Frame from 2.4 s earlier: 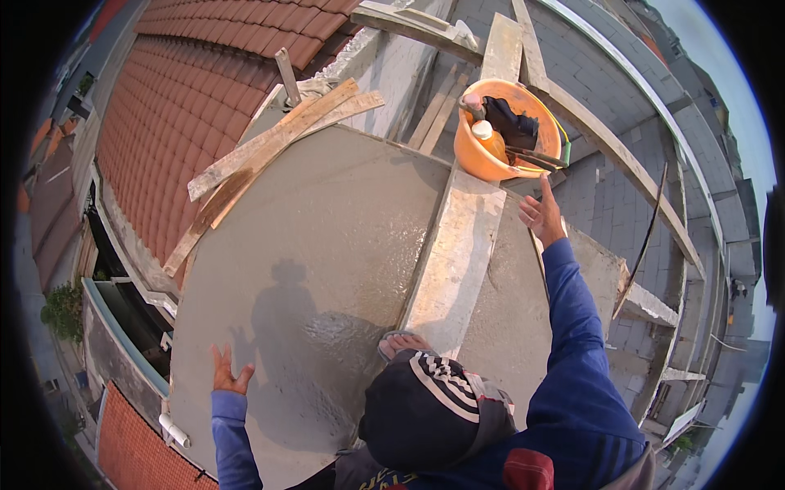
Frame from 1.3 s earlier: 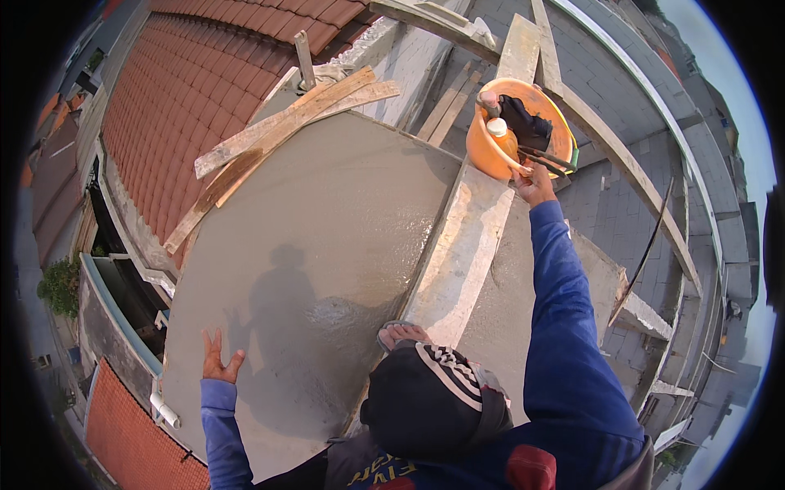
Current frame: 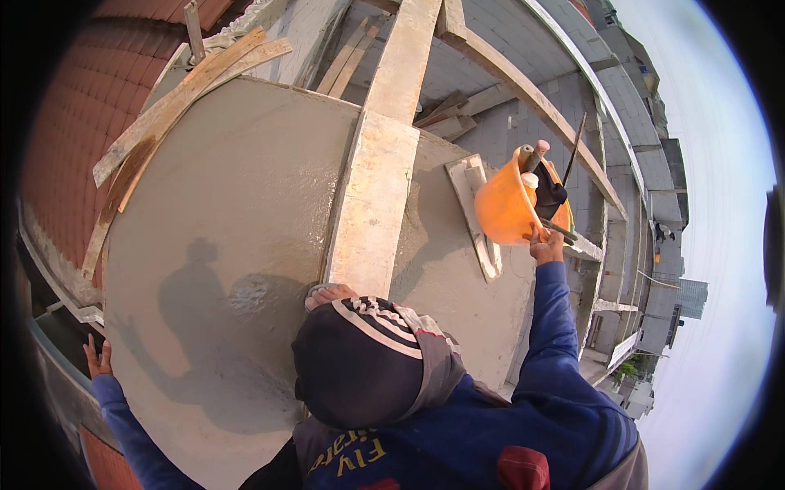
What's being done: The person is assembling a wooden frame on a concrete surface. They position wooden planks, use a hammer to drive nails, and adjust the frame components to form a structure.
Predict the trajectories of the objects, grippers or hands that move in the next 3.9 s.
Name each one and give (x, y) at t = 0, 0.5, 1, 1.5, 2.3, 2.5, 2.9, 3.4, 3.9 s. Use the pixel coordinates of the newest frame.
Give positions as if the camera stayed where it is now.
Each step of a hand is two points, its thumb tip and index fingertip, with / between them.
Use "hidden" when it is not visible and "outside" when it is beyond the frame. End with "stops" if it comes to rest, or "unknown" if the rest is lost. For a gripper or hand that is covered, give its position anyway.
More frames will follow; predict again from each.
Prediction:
orange bucket of tools: (520, 202) (550, 227) (526, 200) stops
right hand: (546, 230)/(538, 223) (547, 223)/(542, 218) (530, 225)/(528, 221) (447, 197)/(450, 200) (366, 230)/(347, 192) (364, 225)/(344, 189) (309, 246)/(303, 221) (256, 392)/(243, 387) (289, 416)/(279, 412)

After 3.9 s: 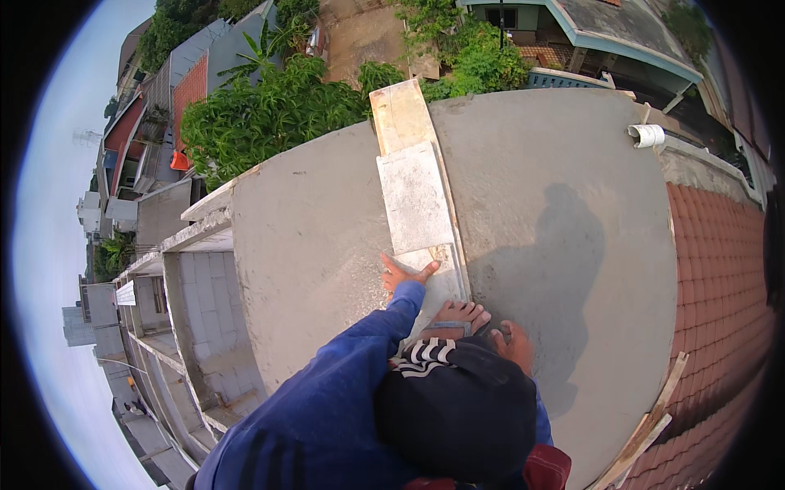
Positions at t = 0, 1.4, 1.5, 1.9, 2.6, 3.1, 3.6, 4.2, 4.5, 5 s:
left hand: (438, 266)/(380, 256) (406, 250)/(381, 247) (423, 261)/(404, 250) (477, 314)/(465, 303) (461, 291)/(456, 268) (500, 198)/(486, 169) (645, 265)/(678, 255) (709, 401)/(729, 392) (688, 429)/(700, 399) (639, 467)/(656, 455)
right hand: (496, 332)/(506, 324) (574, 340)/(596, 338) (573, 338)/(594, 337) (590, 373)/(605, 365) (485, 473)/(489, 479) (452, 482)/outside outside outside stops

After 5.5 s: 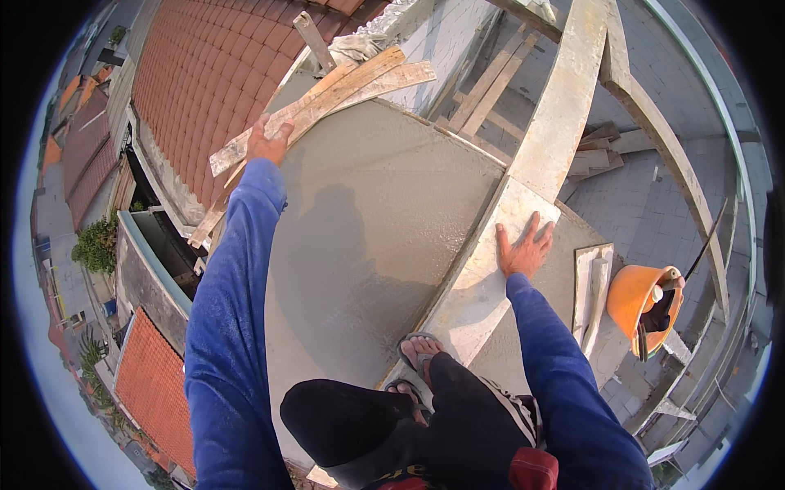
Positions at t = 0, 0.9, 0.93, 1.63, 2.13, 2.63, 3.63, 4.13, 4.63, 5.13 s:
long brown-stained wooden slat: (260, 157) (266, 147) (264, 148) (280, 156) (355, 254) (348, 263) (591, 210) (573, 241) (552, 249) (562, 250)
pair of short wooden planks: (319, 103) (322, 105) (319, 106) (312, 122) (343, 239) (380, 255) (561, 288) (553, 309) (545, 309) (544, 309)
left hand: (286, 123)/(260, 116) (310, 147)/(289, 98) (309, 148)/(288, 99) (304, 145)/(287, 122) (369, 249)/(363, 220) (428, 286)/(449, 252) (504, 242)/(497, 188) unknown
right hand: (497, 229)/(535, 213) (500, 236)/(537, 217) (500, 237)/(537, 217) (500, 236)/(537, 217) (481, 258)/(540, 209) (459, 311)/(476, 265) (554, 310)/(565, 306) (536, 350)/(546, 346) (531, 358)/(549, 348) (529, 353)/(542, 355)

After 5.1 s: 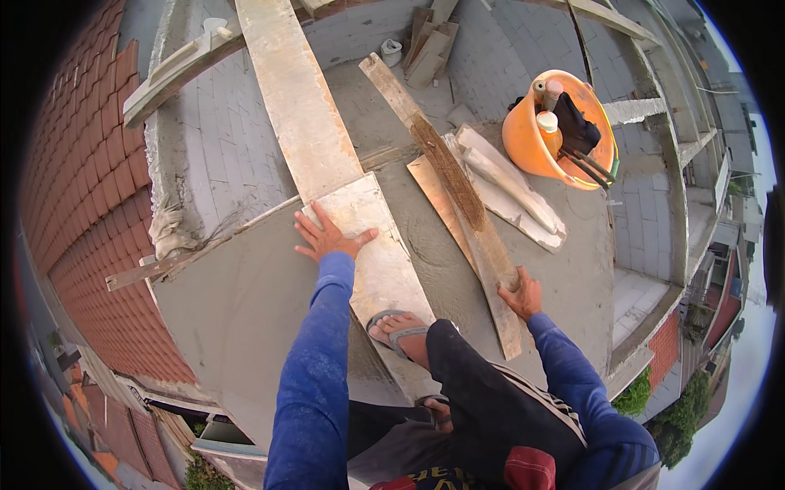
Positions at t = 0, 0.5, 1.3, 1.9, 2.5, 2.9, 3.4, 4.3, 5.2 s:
long brown-stained wooden slat: (448, 165) (452, 155) (453, 150) (439, 158) (432, 160) (432, 161) (445, 164) (509, 122) (322, 63)
pair of short wooden planks: (471, 239) (466, 237) (465, 233) (441, 244) stops
right hand: (498, 285)/(513, 272) (468, 256)/(505, 214) (469, 254)/(502, 215) (468, 263)/(500, 227) (465, 264)/(496, 228) (461, 262)/(492, 226) (478, 248)/(487, 231) (587, 170)/(620, 146) (608, 165)/(610, 167)

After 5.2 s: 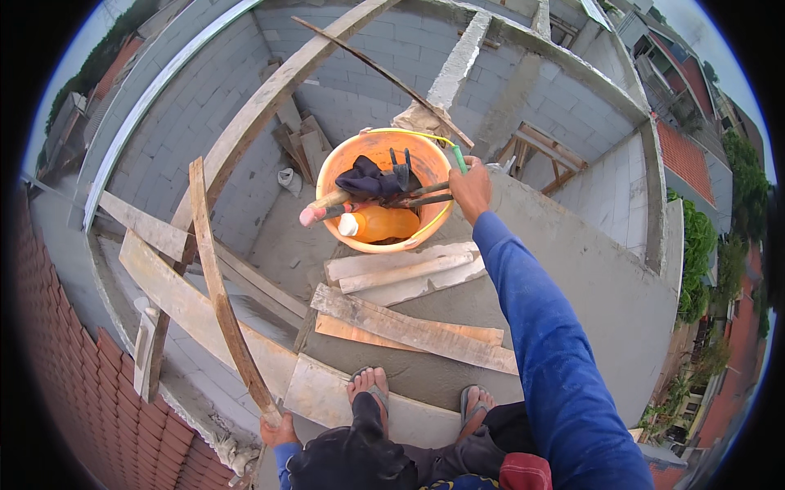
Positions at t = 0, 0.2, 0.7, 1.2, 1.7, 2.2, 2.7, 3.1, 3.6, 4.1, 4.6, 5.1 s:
orange bucket of tools: (384, 191) (391, 189) (411, 184) (590, 221) (624, 271) (613, 256) (607, 258) stops
long brown-stained wooden slat: (218, 300) (225, 288) (229, 288) (223, 296) (207, 295) (214, 293) (215, 294) (229, 298) (230, 302) (250, 293) (278, 279) (296, 284)
pink-handled hammer: (324, 213) (324, 213) (324, 213) (324, 213) (324, 213) (324, 213) (324, 213) (628, 275) (633, 286) (608, 347) (544, 362) (323, 344)
left hand: (287, 415)/(275, 410) (291, 412)/(276, 408) (293, 411)/(274, 401) (280, 391)/(268, 391) (266, 388)/(259, 392) (268, 389)/(260, 393) (272, 385)/(262, 388) (272, 388)/(258, 389) (277, 389)/(256, 390) (288, 379)/(266, 380) (295, 374)/(271, 371) (300, 365)/(281, 370)
right hand: (452, 168)/(462, 161) (434, 138)/(437, 141) (427, 111)/(428, 124) (655, 164)/(645, 170) (668, 231)/(667, 247) (663, 226)/(663, 243) (647, 234)/(652, 240) (622, 277)/(628, 270) (666, 288)/(672, 291) (675, 326)/(674, 337) (638, 292)/(631, 286) (349, 353)/(350, 338)

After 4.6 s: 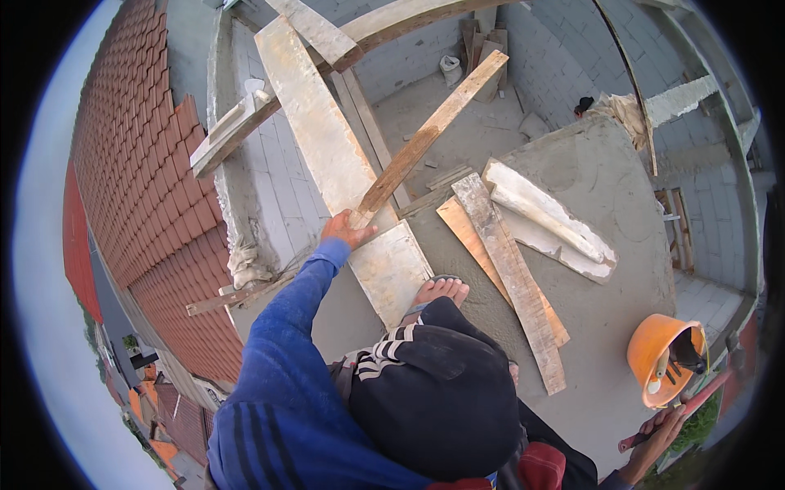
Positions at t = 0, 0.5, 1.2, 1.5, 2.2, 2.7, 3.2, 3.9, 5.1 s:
long brown-stained wooden slat: (423, 137) (440, 154) (447, 155) (448, 154) (453, 148) (464, 86) (530, 110) (600, 188) (601, 173)
pink-handled hammer: (694, 402) (426, 222) (402, 225) (389, 230) (486, 195) (624, 300) (602, 301) (628, 324) (628, 324)
left hand: (373, 231)/(348, 213) (387, 228)/(360, 219) (384, 229)/(361, 217) (386, 229)/(360, 220) (381, 226)/(356, 219) (401, 201)/(393, 197) (482, 213)/(476, 215) (523, 277)/(519, 273) (515, 281)/(510, 273)
right hand: (680, 407)/(677, 398) (464, 255)/(474, 242) (428, 244)/(442, 241) (414, 250)/(430, 244) (486, 227)/(500, 228) (605, 318)/(614, 312) (577, 313)/(589, 308) (598, 241)/(597, 233) (587, 257)/(576, 267)

